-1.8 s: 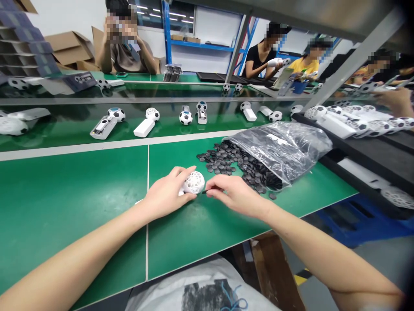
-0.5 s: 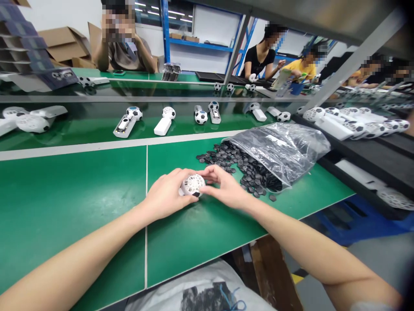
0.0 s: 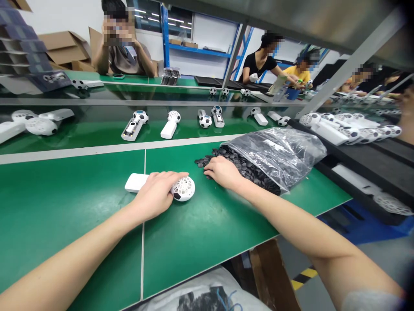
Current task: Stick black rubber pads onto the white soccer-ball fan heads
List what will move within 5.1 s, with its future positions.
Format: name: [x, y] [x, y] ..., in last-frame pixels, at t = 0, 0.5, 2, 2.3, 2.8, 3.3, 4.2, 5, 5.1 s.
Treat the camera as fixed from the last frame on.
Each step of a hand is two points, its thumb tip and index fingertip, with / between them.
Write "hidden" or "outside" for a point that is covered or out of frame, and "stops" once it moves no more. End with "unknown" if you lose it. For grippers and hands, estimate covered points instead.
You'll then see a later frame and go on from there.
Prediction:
white soccer-ball handheld fan: [169, 186] [166, 187] [176, 185] [173, 176] [169, 177] [167, 175] [154, 175] [164, 179] [165, 180]
left hand: [166, 191]/[188, 176] [167, 194]/[188, 175] [194, 210]/[191, 182] [181, 202]/[188, 181] [181, 200]/[185, 180] [182, 195]/[184, 181] [170, 202]/[176, 182] [167, 197]/[175, 176] [168, 197]/[175, 176]
right hand: [205, 173]/[206, 174] [204, 177]/[197, 176] [200, 166]/[200, 165] [200, 166]/[200, 168] [191, 191]/[189, 191] [182, 194]/[187, 191] [197, 159]/[188, 161] [187, 186]/[185, 187] [185, 186]/[183, 186]

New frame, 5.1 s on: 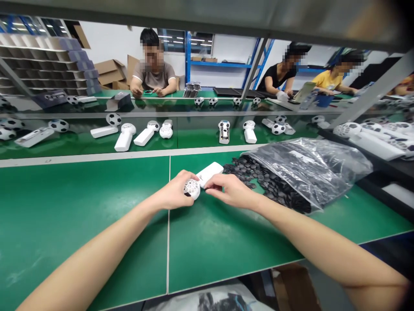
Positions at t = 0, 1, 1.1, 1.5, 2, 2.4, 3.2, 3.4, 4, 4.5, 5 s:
white soccer-ball handheld fan: [201, 182] [201, 174] [205, 174] [219, 113] [238, 117] stops
white soccer-ball handheld fan: [166, 130] [166, 130] [166, 130] [166, 130] [192, 122] [148, 172] [90, 187] stops
white soccer-ball handheld fan: [125, 137] [125, 137] [125, 137] [125, 137] [125, 137] [125, 137] [170, 134] [176, 133] [196, 196] [180, 189] [195, 195]
left hand: [192, 200]/[198, 182] [198, 195]/[199, 184] [201, 190]/[201, 179] [208, 130]/[204, 130] [196, 129]/[193, 127] [134, 191]/[148, 180] [178, 140]/[170, 134] [179, 142]/[172, 131] [202, 207]/[202, 176] [189, 184]/[192, 172] [203, 205]/[203, 176]
right hand: [209, 192]/[206, 191] [199, 193]/[204, 187] [204, 190]/[208, 181] [258, 191]/[256, 190] [255, 192]/[249, 181] [253, 187]/[248, 184] [249, 179]/[244, 184] [247, 180]/[246, 185] [233, 198]/[229, 197] [237, 197]/[231, 196] [213, 199]/[212, 200]

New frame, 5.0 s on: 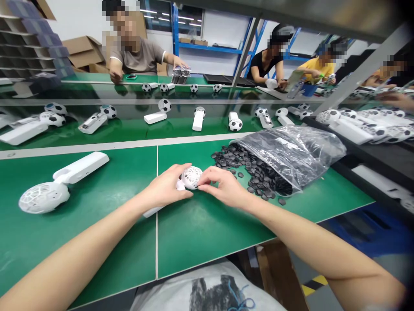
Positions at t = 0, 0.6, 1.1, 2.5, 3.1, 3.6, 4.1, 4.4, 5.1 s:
white soccer-ball handheld fan: [182, 183] [189, 179] [176, 175] [177, 176] [178, 175] [180, 174] [182, 171] stops
left hand: [191, 193]/[191, 165] [196, 189]/[195, 169] [171, 180]/[194, 169] [180, 189]/[193, 167] [194, 191]/[192, 172] [188, 197]/[195, 172] [189, 196]/[198, 174] [190, 194]/[198, 174] [188, 195]/[194, 174]
right hand: [201, 186]/[200, 187] [199, 182]/[201, 170] [212, 157]/[211, 156] [203, 183]/[200, 184] [195, 185]/[197, 174] [205, 167]/[205, 166] [214, 165]/[213, 163] [215, 168]/[214, 167] [198, 189]/[195, 189]

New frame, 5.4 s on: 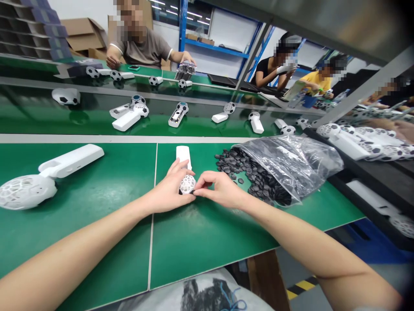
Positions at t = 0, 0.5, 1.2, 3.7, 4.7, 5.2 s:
white soccer-ball handheld fan: [186, 173] [189, 174] [183, 172] [12, 159] stops
white soccer-ball handheld fan: [66, 97] [66, 97] [66, 97] [129, 99] [168, 179] [184, 183]
left hand: [193, 197]/[195, 178] [189, 201]/[197, 183] [181, 199]/[184, 168] [133, 101]/[128, 93] [174, 208]/[177, 189] [204, 194]/[190, 171]
right hand: [196, 192]/[198, 192] [215, 155]/[214, 152] [213, 161]/[210, 163] [240, 188]/[230, 179] [233, 173]/[230, 175] [225, 180]/[220, 181]

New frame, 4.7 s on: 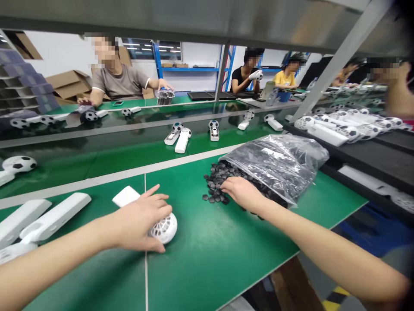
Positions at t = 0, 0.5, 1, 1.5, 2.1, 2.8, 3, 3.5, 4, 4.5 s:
white soccer-ball handheld fan: [152, 218] [171, 216] [169, 222] [173, 218] [170, 216] [165, 216] [168, 215] [173, 211] [177, 211] [174, 213]
black rubber pad: hidden [207, 201] [182, 227] [183, 223] [176, 225] hidden hidden hidden hidden hidden
black rubber pad: hidden hidden hidden hidden hidden hidden hidden [210, 197] [205, 210] [184, 231]
left hand: [164, 247]/[166, 223] [194, 222]/[179, 198] [189, 231]/[181, 196] [186, 228]/[183, 200] [167, 221]/[187, 199] [193, 229]/[185, 200] [192, 224]/[186, 201] [191, 234]/[186, 205] [183, 237]/[191, 208] [190, 237]/[191, 213]
right hand: [224, 189]/[222, 191] [213, 202]/[209, 203] [188, 226]/[187, 227] [190, 218]/[191, 204] [204, 200]/[204, 198] [188, 224]/[184, 218] [187, 223]/[179, 203] [213, 196]/[212, 195] [207, 212]/[204, 212] [189, 228]/[187, 231]

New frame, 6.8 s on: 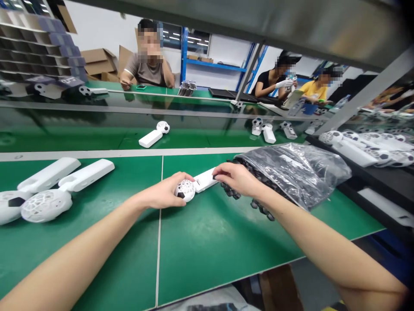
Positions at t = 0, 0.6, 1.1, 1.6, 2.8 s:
white soccer-ball handheld fan: [67, 188] [67, 188] [67, 188] [67, 188] [200, 196]
white soccer-ball handheld fan: [195, 185] [193, 188] [179, 148] [153, 134] [153, 134]
left hand: [184, 202]/[195, 182] [196, 202]/[195, 186] [175, 160]/[173, 147] [131, 168]/[127, 152] [209, 209]/[202, 184]
right hand: [218, 175]/[213, 176] [194, 197]/[193, 193] [224, 189]/[223, 179] [254, 198]/[252, 188] [234, 201]/[227, 197]

